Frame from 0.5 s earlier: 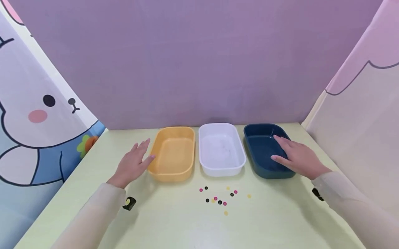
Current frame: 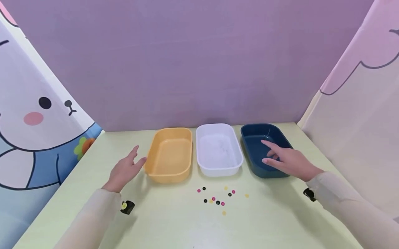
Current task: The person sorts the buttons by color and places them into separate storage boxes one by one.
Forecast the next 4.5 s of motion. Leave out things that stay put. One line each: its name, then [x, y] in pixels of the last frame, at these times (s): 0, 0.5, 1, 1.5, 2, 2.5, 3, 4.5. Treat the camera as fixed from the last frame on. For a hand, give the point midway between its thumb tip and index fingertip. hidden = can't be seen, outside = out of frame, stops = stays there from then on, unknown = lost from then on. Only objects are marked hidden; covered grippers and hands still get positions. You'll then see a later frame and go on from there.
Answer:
left hand: [141, 152] [144, 162] [147, 167] stops
right hand: [262, 152] [255, 160] [245, 176] [234, 190] [223, 203] stops

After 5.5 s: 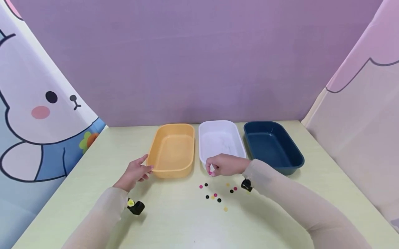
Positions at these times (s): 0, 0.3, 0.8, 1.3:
pink button: [211, 173] [204, 164] [191, 152] [177, 151]
right hand: [209, 176] [202, 167] [189, 155] [177, 153]

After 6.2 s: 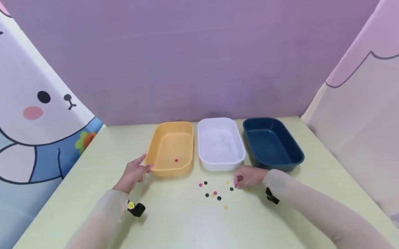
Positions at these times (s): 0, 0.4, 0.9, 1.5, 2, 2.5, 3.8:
pink button: [237, 186] [236, 187] [223, 180] [211, 175] [200, 170] [192, 164] [180, 149]
right hand: [236, 188] [236, 188] [223, 181] [211, 177] [201, 172] [193, 165] [181, 151]

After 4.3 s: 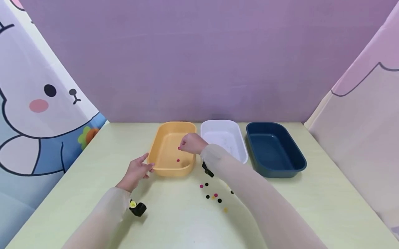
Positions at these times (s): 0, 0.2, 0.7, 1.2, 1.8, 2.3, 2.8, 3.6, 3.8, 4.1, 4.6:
pink button: hidden [178, 148] [175, 149] [175, 149] [176, 150] [177, 150] [178, 151] [187, 158] stops

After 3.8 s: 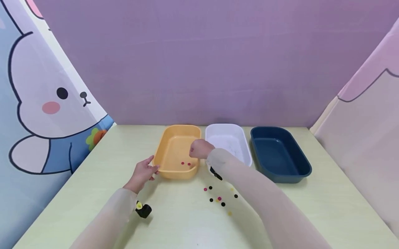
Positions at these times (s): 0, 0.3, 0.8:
right hand: [192, 156] [197, 159] [205, 166]

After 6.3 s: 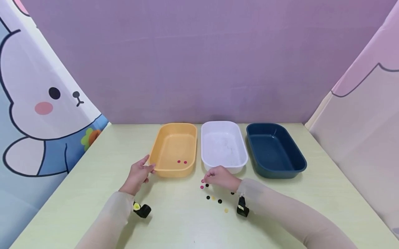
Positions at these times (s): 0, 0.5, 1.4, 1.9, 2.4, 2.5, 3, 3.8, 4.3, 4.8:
pink button: [203, 181] [191, 172] [184, 155] [179, 152] [184, 153] [183, 152] [178, 152] [178, 152] [180, 152] [182, 159]
right hand: [202, 181] [191, 174] [184, 156] [181, 154] [185, 152] [184, 151] [179, 152] [178, 153] [180, 152] [182, 155]

